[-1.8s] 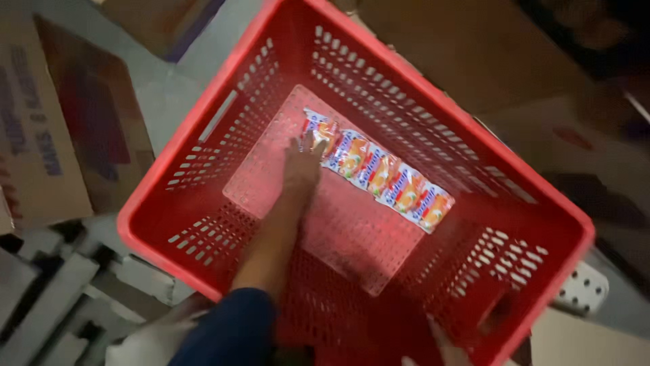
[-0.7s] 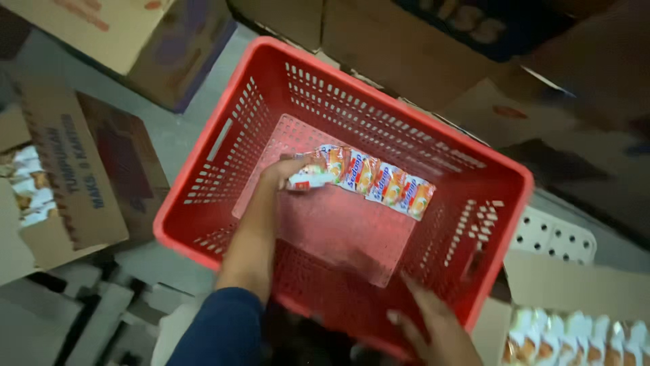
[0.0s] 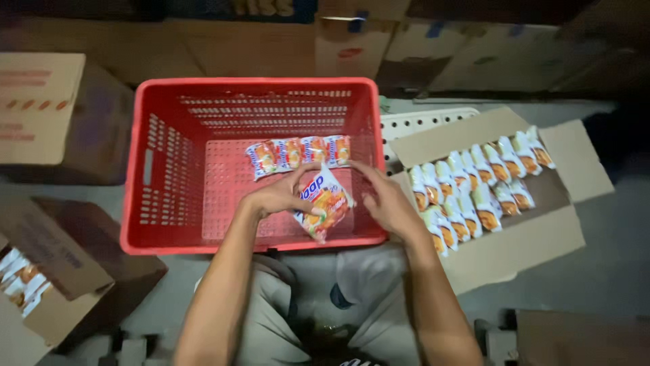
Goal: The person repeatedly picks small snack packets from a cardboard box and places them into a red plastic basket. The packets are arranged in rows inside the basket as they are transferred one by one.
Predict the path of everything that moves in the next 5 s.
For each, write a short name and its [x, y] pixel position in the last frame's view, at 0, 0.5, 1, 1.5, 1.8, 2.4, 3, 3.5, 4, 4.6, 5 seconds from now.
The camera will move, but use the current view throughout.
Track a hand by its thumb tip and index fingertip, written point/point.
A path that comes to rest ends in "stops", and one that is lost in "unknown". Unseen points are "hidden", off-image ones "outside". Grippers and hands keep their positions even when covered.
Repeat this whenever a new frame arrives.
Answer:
Sedaap noodle packet: [325, 203] [344, 223] [504, 205] [513, 199] [499, 200] [505, 207] stops
Sedaap noodle packet: [263, 158] [263, 158] [263, 158] [263, 158] [263, 158] [263, 158] [263, 158] [263, 158] [261, 158] [256, 152] [292, 145]
left hand: [316, 218]/[320, 169] [339, 219]/[353, 196] [429, 222]/[434, 207] [440, 239]/[446, 215] [443, 234]/[444, 211] [447, 235]/[448, 212] [391, 213]/[393, 196] [273, 196]/[269, 191] [269, 165]/[249, 167] [264, 158]/[252, 159] [278, 162]/[273, 151]
right hand: [361, 204]/[349, 170] [366, 248]/[353, 209] [510, 221]/[519, 211] [491, 202]/[501, 190] [482, 200]/[488, 193] [471, 191]/[509, 196] [446, 197]/[476, 194] [330, 225]/[329, 203] [342, 238]/[341, 206] [326, 219]/[325, 193] [332, 180]/[329, 173]

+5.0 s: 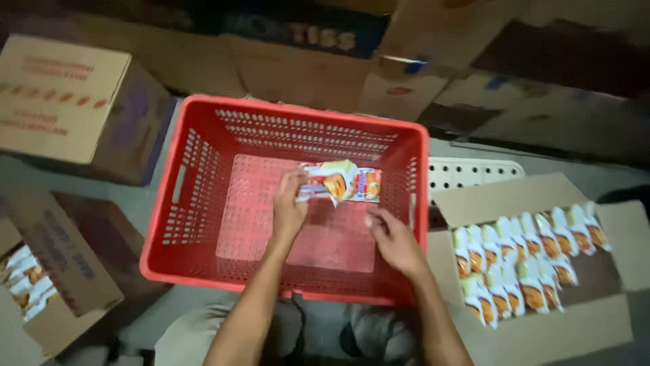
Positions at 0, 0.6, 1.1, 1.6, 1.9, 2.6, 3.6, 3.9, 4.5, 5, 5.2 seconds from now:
Sedaap noodle packet: [329, 181] [394, 246] [524, 266] [587, 271] [577, 266] hidden hidden hidden hidden hidden hidden
left hand: [312, 198]/[310, 186] [375, 253]/[384, 251] [439, 291]/[465, 284] [454, 303]/[472, 282] [453, 301]/[469, 278] [455, 300]/[471, 277] [400, 258]/[403, 236] [341, 256]/[342, 236] [318, 195]/[309, 193] [325, 188]/[312, 189] [323, 192]/[310, 188]
right hand: [369, 228]/[364, 217] [407, 239]/[418, 249] [551, 288]/[562, 273] [589, 292]/[593, 271] [583, 289]/[594, 266] [541, 252]/[567, 264] [497, 240]/[525, 242] [416, 246]/[426, 225] [386, 278]/[391, 238] [390, 269]/[393, 232] [383, 253]/[388, 226]

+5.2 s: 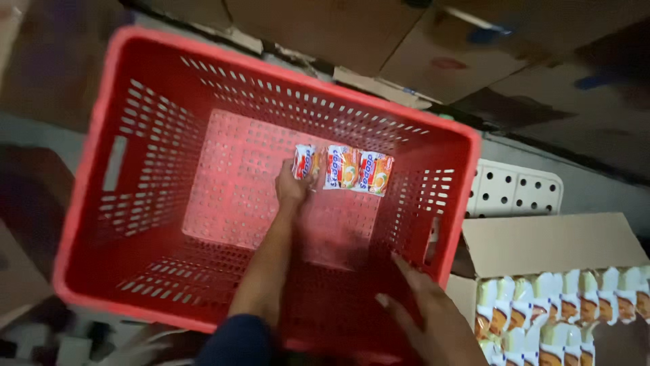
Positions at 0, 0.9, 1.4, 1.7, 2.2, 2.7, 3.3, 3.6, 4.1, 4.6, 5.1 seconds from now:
Sedaap noodle packet: [306, 163] [444, 294] outside outside [605, 332] [591, 327] hidden hidden hidden hidden hidden
left hand: [316, 178]/[302, 170] [403, 296]/[450, 304] [516, 364]/outside outside outside/[554, 356] outside/[543, 345] outside/[534, 342] [418, 302]/[427, 275] [324, 209]/[314, 197] [346, 171]/[325, 171] [339, 186]/[330, 167]
right hand: [383, 303]/[394, 260] [482, 306]/[456, 296] outside outside [599, 345]/[597, 336] [592, 321]/[574, 318] [595, 325]/[616, 333] [548, 348]/[550, 327] [432, 326]/[442, 297] [427, 324]/[446, 288] [434, 297]/[444, 270]

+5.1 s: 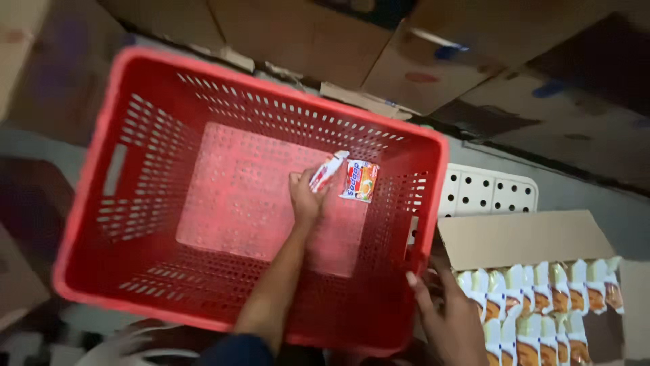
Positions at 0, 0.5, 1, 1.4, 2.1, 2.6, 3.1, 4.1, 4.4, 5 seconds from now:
Sedaap noodle packet: [329, 172] [389, 253] [457, 314] outside [608, 324] [586, 319] hidden hidden hidden hidden
Sedaap noodle packet: [359, 180] [359, 180] [359, 180] [359, 180] [359, 180] [359, 180] [359, 180] [359, 180] [364, 180] [370, 193]
left hand: [329, 190]/[320, 172] [364, 266]/[374, 259] [415, 316]/[433, 322] [474, 363]/[498, 358] [461, 346]/[486, 341] [457, 339]/[478, 334] [437, 326]/[459, 315] [363, 191]/[343, 188] [368, 184]/[348, 183] [374, 210]/[360, 197]
right hand: [413, 282]/[423, 260] [441, 292]/[419, 272] [480, 333]/[464, 314] outside [596, 339]/[612, 321] [578, 317]/[600, 319] [558, 303]/[600, 325] [426, 319]/[427, 296] [429, 324]/[428, 310] [439, 305]/[434, 300]

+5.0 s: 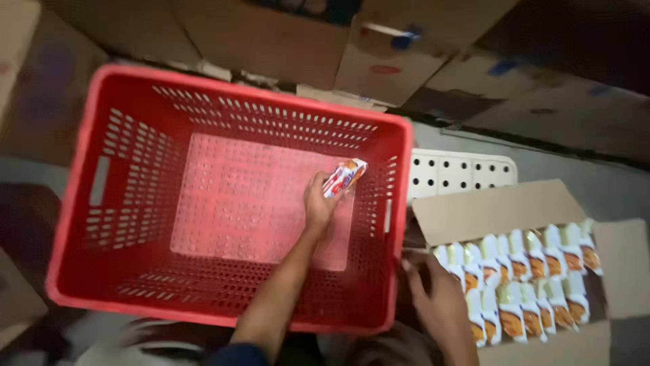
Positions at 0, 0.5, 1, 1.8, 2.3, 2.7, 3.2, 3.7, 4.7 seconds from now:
Sedaap noodle packet: [344, 178] [410, 270] [498, 299] [617, 296] [598, 284] [612, 306] stops
left hand: [349, 194]/[336, 183] [394, 280]/[401, 280] [405, 309]/[429, 301] [439, 318]/[454, 302] [435, 315]/[448, 295] [437, 316]/[447, 292] [433, 312]/[442, 288] stops
right hand: [407, 270]/[405, 268] [438, 275]/[431, 265] [518, 325]/[529, 309] [622, 321]/[630, 295] [570, 298]/[602, 278] [567, 286]/[623, 299] [551, 275]/[598, 296] [558, 266]/[599, 289] [542, 242]/[590, 249]

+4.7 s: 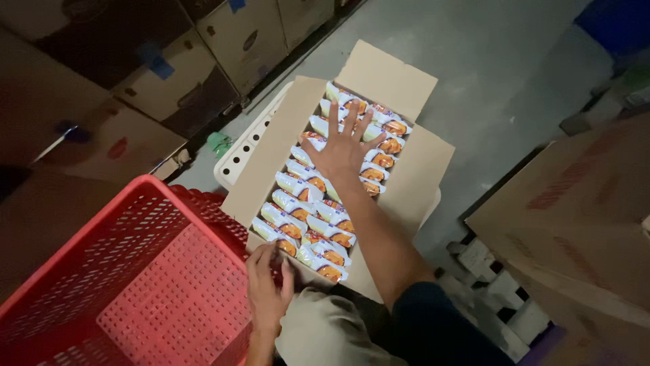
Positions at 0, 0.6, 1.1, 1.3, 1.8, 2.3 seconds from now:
open cardboard box of noodle packets: [331, 183] [331, 183] [331, 183] [331, 191] [345, 188] [358, 191]
left hand: [284, 267]/[274, 248] [286, 269]/[275, 249] [281, 240]/[246, 225] [288, 238]/[235, 215] [315, 274]/[274, 219] [317, 286]/[283, 249]
right hand: [302, 141]/[336, 106] [327, 150]/[360, 117] [317, 183]/[346, 153] [352, 194]/[381, 168] [405, 216]/[411, 215] [437, 236]/[454, 231]

